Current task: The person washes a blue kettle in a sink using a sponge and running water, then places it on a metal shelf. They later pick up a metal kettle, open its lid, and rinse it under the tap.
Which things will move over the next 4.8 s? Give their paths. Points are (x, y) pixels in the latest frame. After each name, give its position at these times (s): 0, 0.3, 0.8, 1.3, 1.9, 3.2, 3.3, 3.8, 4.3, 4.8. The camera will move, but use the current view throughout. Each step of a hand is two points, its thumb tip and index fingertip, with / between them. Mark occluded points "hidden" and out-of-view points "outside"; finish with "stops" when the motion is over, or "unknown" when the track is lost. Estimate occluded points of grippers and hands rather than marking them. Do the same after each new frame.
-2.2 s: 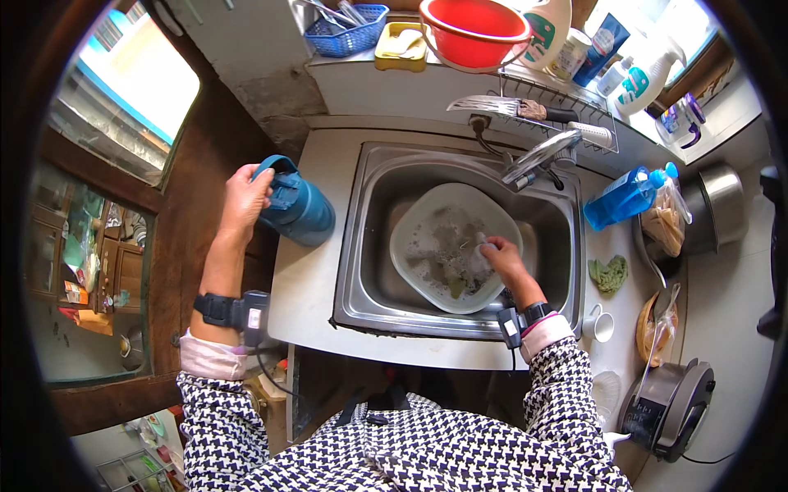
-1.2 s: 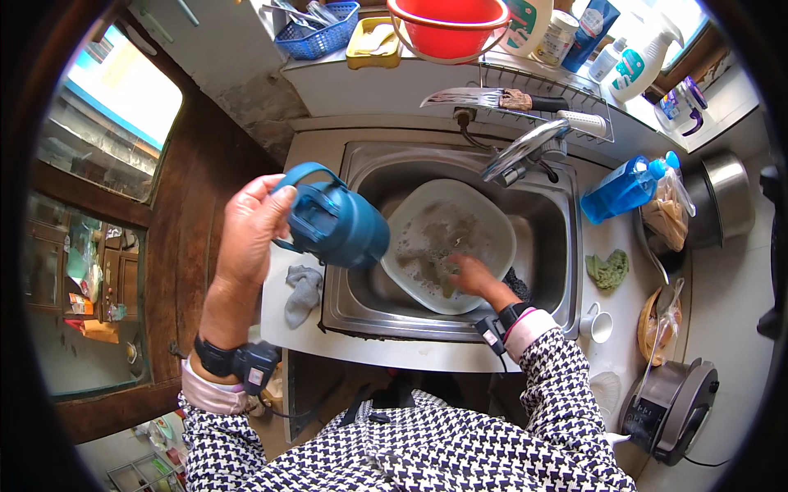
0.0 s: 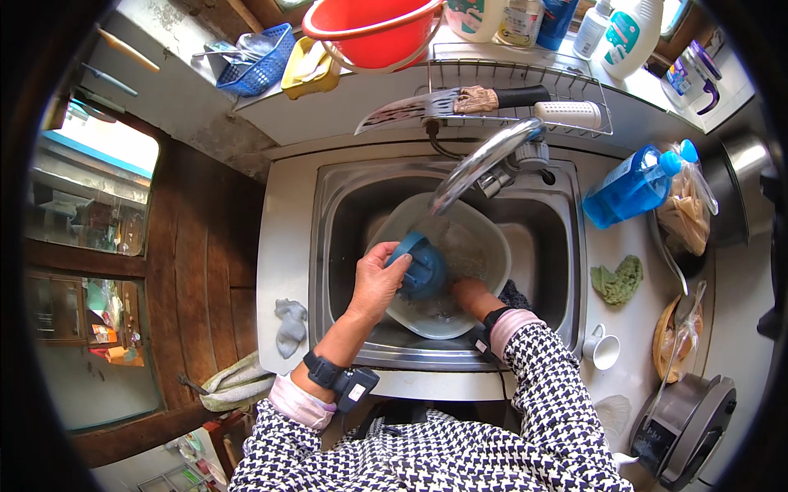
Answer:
blue plastic kettle bottle: (420, 268) (426, 270) (410, 260) (418, 270) (413, 254) (392, 283) (398, 284) (411, 290) stops
green dishcloth: (458, 285) (466, 280) (419, 274) (455, 278) (419, 274) (415, 270) (426, 271) (439, 272) (433, 278) (425, 285)
left hand: (410, 254)/(408, 247) (417, 255)/(415, 249) (411, 262)/(409, 252) (406, 265)/(397, 251) (406, 267)/(402, 259) (366, 280)/(365, 269) (367, 281)/(367, 271) (376, 307)/(390, 300) (376, 307)/(391, 301) (382, 300)/(401, 292)
right hand: (453, 293)/(453, 288) (469, 278)/(473, 269) (428, 283)/(426, 264) (452, 273)/(460, 262) (429, 284)/(426, 270) (425, 285)/(421, 263) (431, 283)/(429, 263) (444, 283)/(442, 265) (460, 274)/(457, 260) (438, 298)/(428, 285)

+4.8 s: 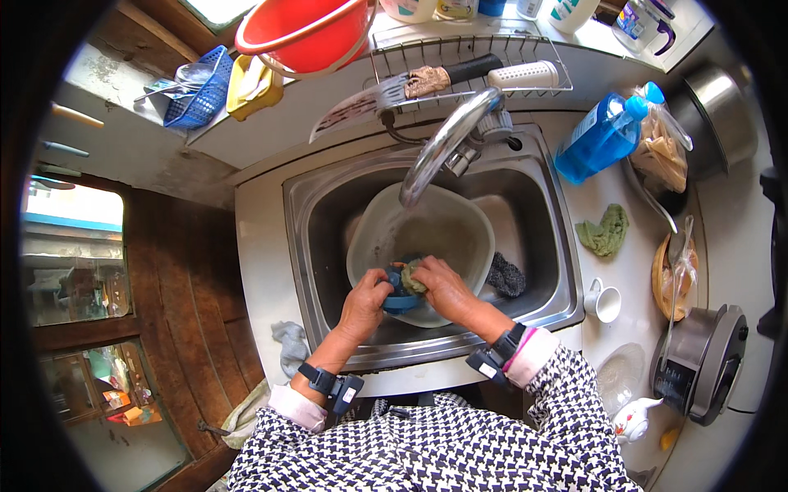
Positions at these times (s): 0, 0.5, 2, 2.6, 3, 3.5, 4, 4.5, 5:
blue plastic kettle bottle: (399, 288) (410, 279) (393, 286) (407, 283) (407, 280) (396, 277) (360, 318) stops
green dishcloth: (414, 277) (419, 259) (425, 262) (442, 274) (448, 267) (462, 278) hidden hidden hidden
left hand: (374, 299)/(391, 287) (386, 291)/(400, 284) (375, 328)/(373, 320) (389, 319)/(390, 311) (413, 315)/(403, 299) (424, 311)/(416, 278) (360, 446)/(353, 429) outside outside/(281, 491)
right hand: (430, 285)/(416, 275) (433, 267)/(421, 251) (434, 267)/(426, 254) (443, 274)/(440, 265) (448, 270)/(450, 261) (473, 289)/(470, 274) (431, 273)/(419, 257) (317, 427)/(306, 416) (339, 465)/(340, 459)

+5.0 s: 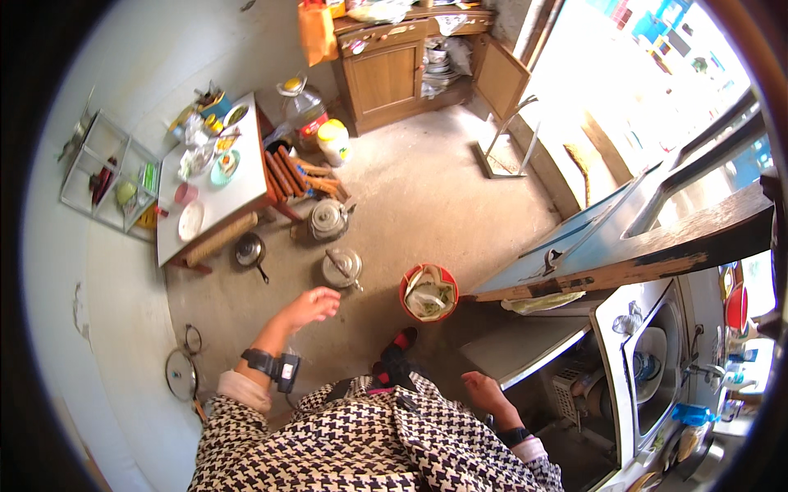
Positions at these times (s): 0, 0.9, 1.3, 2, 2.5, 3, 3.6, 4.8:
left hand: (330, 302)/(335, 300) (327, 214)/(327, 219) (342, 177)/(341, 179) (539, 104)/(537, 109) (594, 79)/(593, 83) (612, 61)/(611, 64) (592, 18)/(590, 19) (614, 20)/(613, 22)
right hand: (468, 382)/(465, 377) (412, 299)/(413, 295) (438, 246)/(439, 248) (572, 178)/(573, 184) (608, 141)/(607, 147) (627, 88)/(626, 94) (639, 67)/(638, 72) (641, 55)/(639, 56)

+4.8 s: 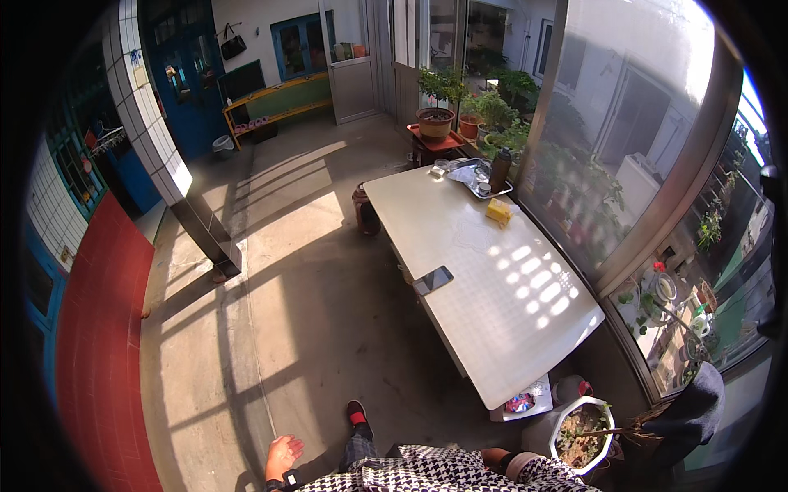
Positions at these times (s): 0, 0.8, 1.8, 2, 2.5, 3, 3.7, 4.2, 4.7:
left hand: (288, 436)/(292, 436) (355, 283)/(354, 287) (367, 260)/(365, 265) unknown
right hand: (479, 466)/(471, 461) (420, 335)/(432, 341) (421, 290)/(438, 303) (421, 290)/(438, 303) stops

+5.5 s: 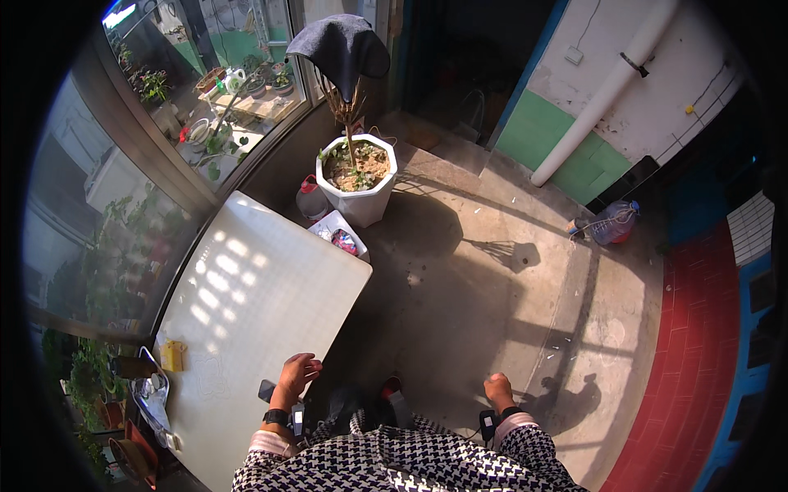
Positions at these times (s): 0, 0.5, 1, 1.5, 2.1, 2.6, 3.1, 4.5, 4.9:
left hand: (308, 355)/(314, 356) (334, 230)/(339, 232) (395, 143)/(397, 145) (385, 171)/(383, 177) (394, 76)/(394, 78) (376, 112)/(378, 113) (417, 56)/(419, 57) (454, 41)/(455, 42) (451, 37)/(453, 38)
right hand: (486, 381)/(491, 379) (528, 340)/(529, 344) (551, 289)/(555, 291) (542, 158)/(540, 157) (511, 119)/(509, 121) (500, 109)/(499, 112) (492, 103)/(491, 106) (494, 92)/(494, 94) (497, 75)/(497, 76)

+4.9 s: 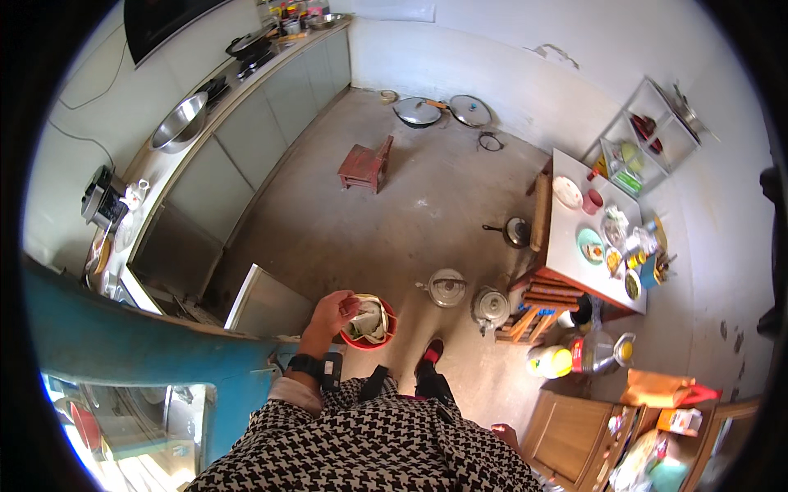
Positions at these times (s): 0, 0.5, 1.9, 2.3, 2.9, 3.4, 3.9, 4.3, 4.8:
green dishcloth: hidden hidden hidden hidden hidden (158, 348) (154, 360) (150, 370) hidden
left hand: (342, 292)/(349, 293) (322, 263)/(328, 262) (193, 280)/(194, 277) (170, 317)/(171, 318) (156, 351)/(160, 361) (147, 364)/(153, 376) (157, 362)/(158, 378) (174, 359)/(170, 384) (172, 354)/(170, 380)
right hand: (492, 430)/(492, 427) (536, 335)/(534, 334) (311, 144)/(310, 147) (186, 209)/(186, 215) (138, 300)/(140, 306) (153, 334)/(155, 341) (177, 339)/(184, 347) (150, 354)/(151, 364) (167, 379)/(170, 382)

